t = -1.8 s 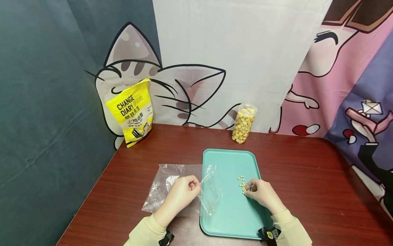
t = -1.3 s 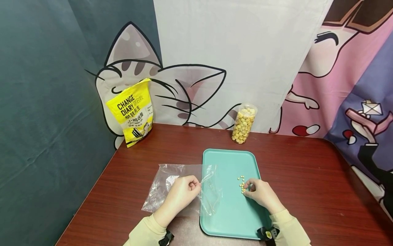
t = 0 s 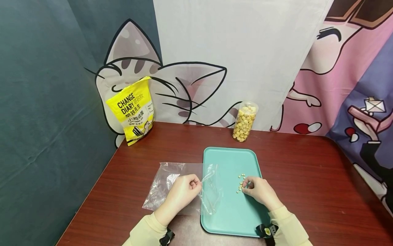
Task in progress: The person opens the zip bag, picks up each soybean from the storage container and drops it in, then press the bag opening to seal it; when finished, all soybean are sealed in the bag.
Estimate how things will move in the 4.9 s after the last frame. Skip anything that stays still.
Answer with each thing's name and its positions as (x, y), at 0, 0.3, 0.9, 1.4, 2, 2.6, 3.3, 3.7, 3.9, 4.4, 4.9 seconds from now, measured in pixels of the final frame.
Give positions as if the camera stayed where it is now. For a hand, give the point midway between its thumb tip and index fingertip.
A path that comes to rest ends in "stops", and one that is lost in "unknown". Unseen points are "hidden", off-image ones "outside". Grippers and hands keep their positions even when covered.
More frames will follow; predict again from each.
soybean: (242, 189) (242, 188) (240, 187) (228, 190) (220, 192) hidden hidden hidden hidden hidden hidden
soybean: (237, 192) (237, 192) (237, 192) (237, 192) (237, 192) (237, 192) (237, 192) (238, 193) (238, 193) (236, 186) (226, 188)
right hand: (244, 191) (244, 190) (242, 189) (229, 193) (221, 195) (231, 189) (239, 194) (239, 195) (238, 195) (237, 189) (226, 191)

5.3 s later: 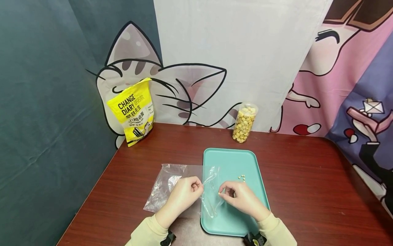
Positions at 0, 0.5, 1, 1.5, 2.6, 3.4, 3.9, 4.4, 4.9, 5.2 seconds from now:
soybean: hidden hidden hidden hidden (240, 190) (240, 189) (239, 187) (226, 190) (221, 193) hidden
right hand: (219, 196) (216, 197) (223, 192) (233, 187) (244, 193) (243, 191) (240, 189) (226, 193) (222, 195) (227, 191)

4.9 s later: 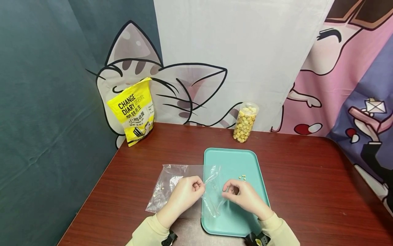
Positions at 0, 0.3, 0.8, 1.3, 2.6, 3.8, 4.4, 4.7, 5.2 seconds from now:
soybean: hidden hidden hidden hidden (244, 184) (231, 190) (225, 193) hidden hidden
right hand: (223, 195) (227, 191) (235, 190) (243, 187) (246, 186) (231, 193) (225, 196) (228, 192) (237, 189)

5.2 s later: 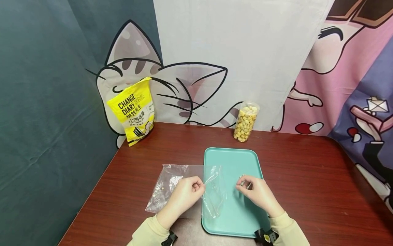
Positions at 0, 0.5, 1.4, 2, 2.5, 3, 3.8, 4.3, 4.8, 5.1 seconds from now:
right hand: (237, 188) (244, 188) (245, 187) (244, 187) (245, 188) (247, 187) (251, 189) (252, 189) (246, 186) (237, 188)

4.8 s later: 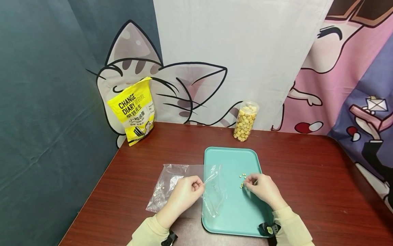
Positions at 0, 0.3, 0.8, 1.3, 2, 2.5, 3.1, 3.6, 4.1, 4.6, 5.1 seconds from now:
soybean: (244, 183) (236, 184) (226, 188) (222, 190) hidden hidden hidden hidden hidden hidden hidden
soybean: (243, 183) (243, 183) (243, 183) (243, 183) (243, 183) (243, 183) (243, 183) (244, 184) (239, 184) (230, 185) (220, 191)
right hand: (246, 186) (237, 187) (227, 192) (222, 193) (236, 185) (248, 184) (246, 183) (246, 186) (240, 187) (230, 188) (221, 194)

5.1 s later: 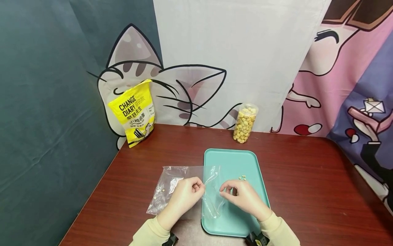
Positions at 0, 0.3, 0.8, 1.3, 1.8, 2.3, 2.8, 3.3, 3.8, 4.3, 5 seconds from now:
soybean: (242, 186) (242, 186) (242, 186) (242, 186) (242, 186) (242, 186) (242, 186) (240, 183) (231, 184) (223, 190) hidden
right hand: (220, 195) (221, 193) (230, 188) (236, 184) (242, 186) (243, 188) (243, 189) (241, 185) (231, 187) (223, 192) (236, 191)

